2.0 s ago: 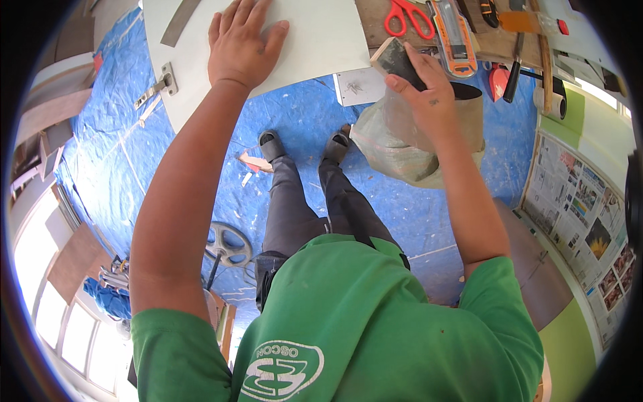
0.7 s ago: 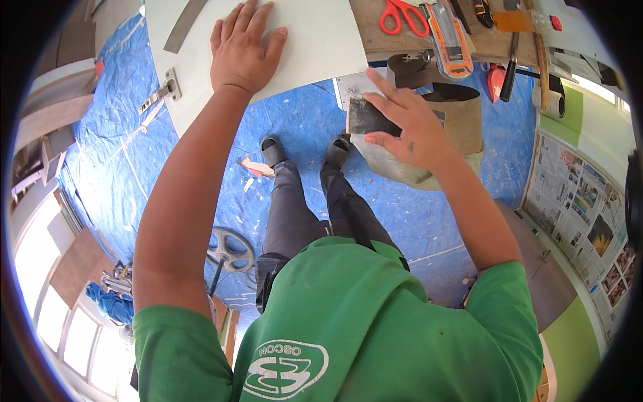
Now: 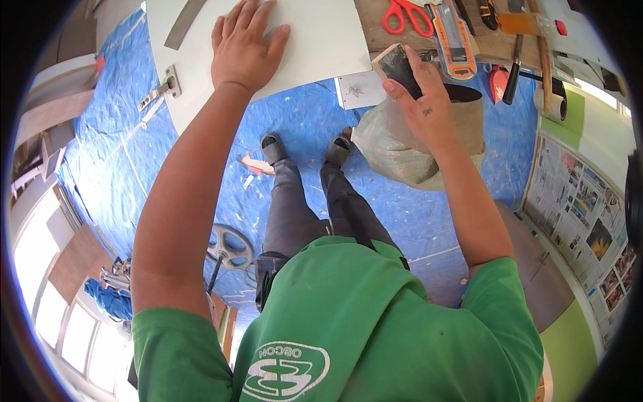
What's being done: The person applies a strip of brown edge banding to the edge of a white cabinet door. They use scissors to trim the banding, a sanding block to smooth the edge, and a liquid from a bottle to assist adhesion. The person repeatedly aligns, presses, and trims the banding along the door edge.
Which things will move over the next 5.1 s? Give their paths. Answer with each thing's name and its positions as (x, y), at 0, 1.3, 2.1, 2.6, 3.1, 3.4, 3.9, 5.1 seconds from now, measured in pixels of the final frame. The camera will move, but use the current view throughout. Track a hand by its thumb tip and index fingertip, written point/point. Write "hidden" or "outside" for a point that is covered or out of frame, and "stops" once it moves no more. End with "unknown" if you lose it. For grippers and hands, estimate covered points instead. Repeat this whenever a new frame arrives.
wooden sanding block: (399, 70) (388, 70) (423, 184) (407, 187) (387, 141) (372, 108) (330, 119) (370, 132)
left hand: (283, 28)/outside (275, 31)/(266, 1) (328, 17)/outside (361, 78)/(383, 49) (322, 71)/(340, 41) (300, 55)/(309, 22) unknown
right hand: (385, 83)/(407, 50) (374, 82)/(394, 45) (452, 163)/(424, 154) (430, 163)/(403, 160) (416, 119)/(389, 111) (390, 85)/(378, 78) (351, 101)/(345, 105) (393, 121)/(385, 120)

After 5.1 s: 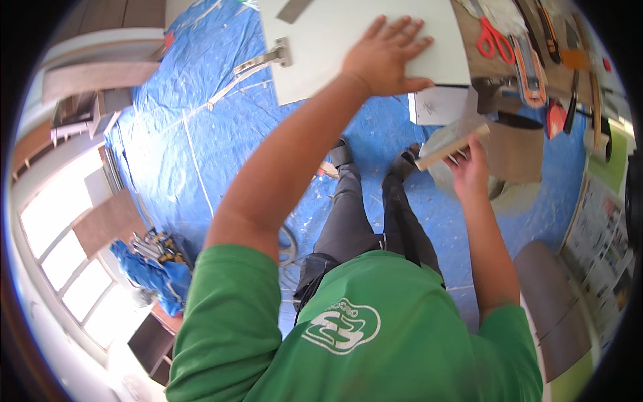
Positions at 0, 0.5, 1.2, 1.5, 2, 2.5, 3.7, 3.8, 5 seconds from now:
wooden sanding block: (452, 144) (421, 174) (452, 117) (411, 94) (340, 100) (393, 165) (428, 252) (430, 255) hidden
left hand: (428, 81)/(430, 34) (330, 123)/(286, 103) (293, 102)/(296, 93) (270, 105)/(291, 97) (244, 148)/(255, 135) (305, 108)/(283, 80) (251, 167)/(246, 177) (252, 177)/(247, 184) (272, 182)/(272, 187)
right hand: (474, 135)/(465, 135) (450, 151)/(444, 151) (486, 107)/(471, 102) (448, 82)/(433, 83) (385, 86)/(379, 87) (428, 132)/(422, 135) (417, 231)/(429, 226) (418, 233)/(430, 227) outside

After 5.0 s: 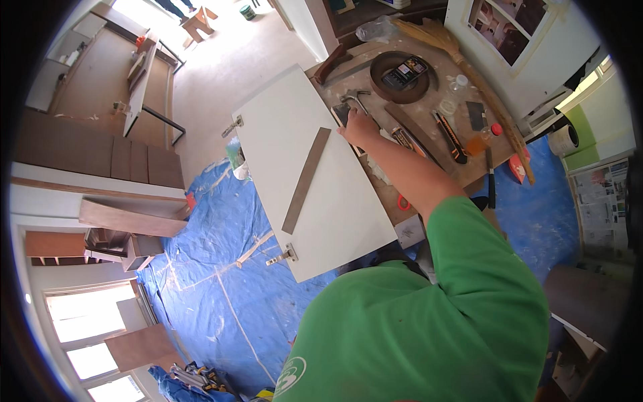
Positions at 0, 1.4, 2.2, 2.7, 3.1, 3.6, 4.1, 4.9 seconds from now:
brown edge banding strip: (306, 179) (309, 169) (337, 195) (354, 192) (361, 189) (322, 201) (296, 196) (300, 168)
left hand: (303, 323)/(304, 327) (296, 213)/(283, 205) (334, 242)/(331, 246) (338, 246)/(337, 251) (344, 244)/(341, 249) (324, 246)/(322, 251) (315, 230)/(306, 232) (314, 206)/(295, 198)
right hand: (339, 130)/(356, 111) (393, 219)/(394, 215) (335, 165)/(330, 171) (359, 171)/(355, 170) (370, 168)/(364, 164) (371, 177)/(372, 180) (414, 173)/(421, 160) (363, 152)/(368, 135)

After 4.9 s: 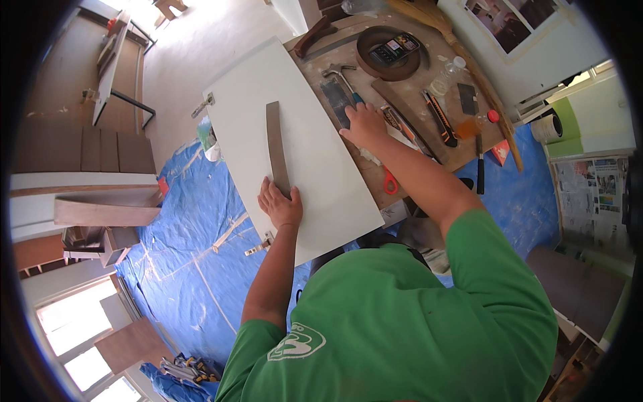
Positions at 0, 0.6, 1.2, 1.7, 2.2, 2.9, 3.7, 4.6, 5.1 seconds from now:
orange utility knife package: (399, 125) (399, 125) (399, 125) (399, 125) (399, 125) (399, 125) (415, 155) (350, 80) (335, 75)
crumpled white cloth: (371, 154) (371, 154) (371, 154) (371, 154) (375, 109) (321, 83) stops
right hand: (345, 131)/(351, 113) (352, 128)/(356, 100) (387, 164)/(391, 121) (390, 159)/(396, 125) (393, 120)/(396, 108) (413, 138)/(422, 140) (430, 187)/(440, 173) (366, 112)/(376, 100) (344, 103)/(366, 92)

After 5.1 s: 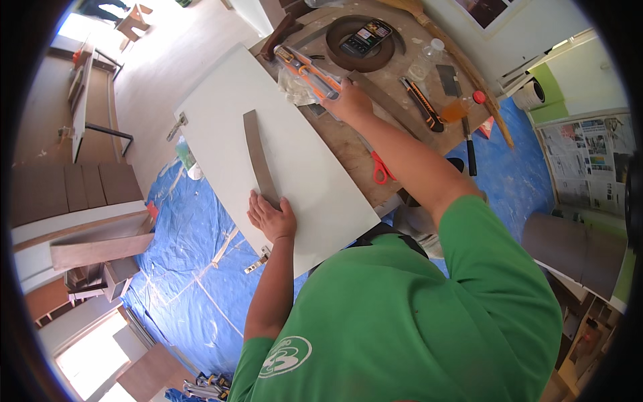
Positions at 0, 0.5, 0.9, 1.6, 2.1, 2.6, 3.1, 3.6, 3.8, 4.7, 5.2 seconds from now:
brown edge banding strip: (387, 103) (387, 103) (387, 103) (387, 103) (381, 101) (337, 57) (315, 52) (325, 64) (325, 64) hidden hidden
red-handled scissors: (379, 166) (377, 158) (396, 142) (412, 135) (407, 140) (379, 86) (348, 66) (396, 104) (353, 75) (342, 72) (342, 72)
yellow and black paintbrush: hidden (402, 141) (402, 141) (402, 141) (402, 141) (402, 141) (402, 141) (402, 141) (402, 141) (378, 94) (330, 69)
right hand: (322, 101)/(343, 87) (375, 168)/(388, 155) (387, 152)/(400, 142) (408, 143)/(421, 129) (404, 149)/(413, 136) (368, 97)/(374, 80) (333, 70)/(340, 58) (389, 98)/(392, 104) (353, 74)/(356, 76) (384, 105)/(386, 98) (356, 99)/(359, 97)

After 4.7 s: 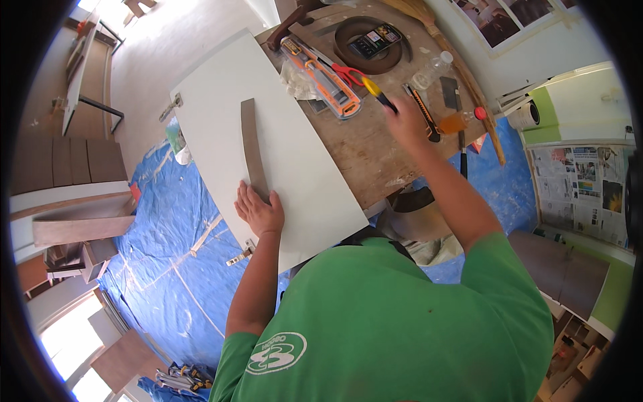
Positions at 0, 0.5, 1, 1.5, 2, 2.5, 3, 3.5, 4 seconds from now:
brown edge banding strip: (250, 148) (250, 147) (247, 147) (255, 162) (359, 177) (365, 170) (388, 167) (395, 165) (384, 170)
yellow and black paintbrush: (383, 98) (337, 67) stops
red-capped bottle of amber liquid: (460, 121) (460, 121) (459, 120) (461, 132) (455, 133) (458, 124) (481, 132) (481, 159) (472, 158)
right hand: (385, 109)/(388, 103) (359, 100)/(362, 99) (477, 117)/(456, 119) (467, 120)/(450, 121) (458, 131)/(448, 125) (458, 121)/(453, 115) (476, 131)/(471, 122) (471, 157)/(471, 147) (463, 151)/(464, 145)

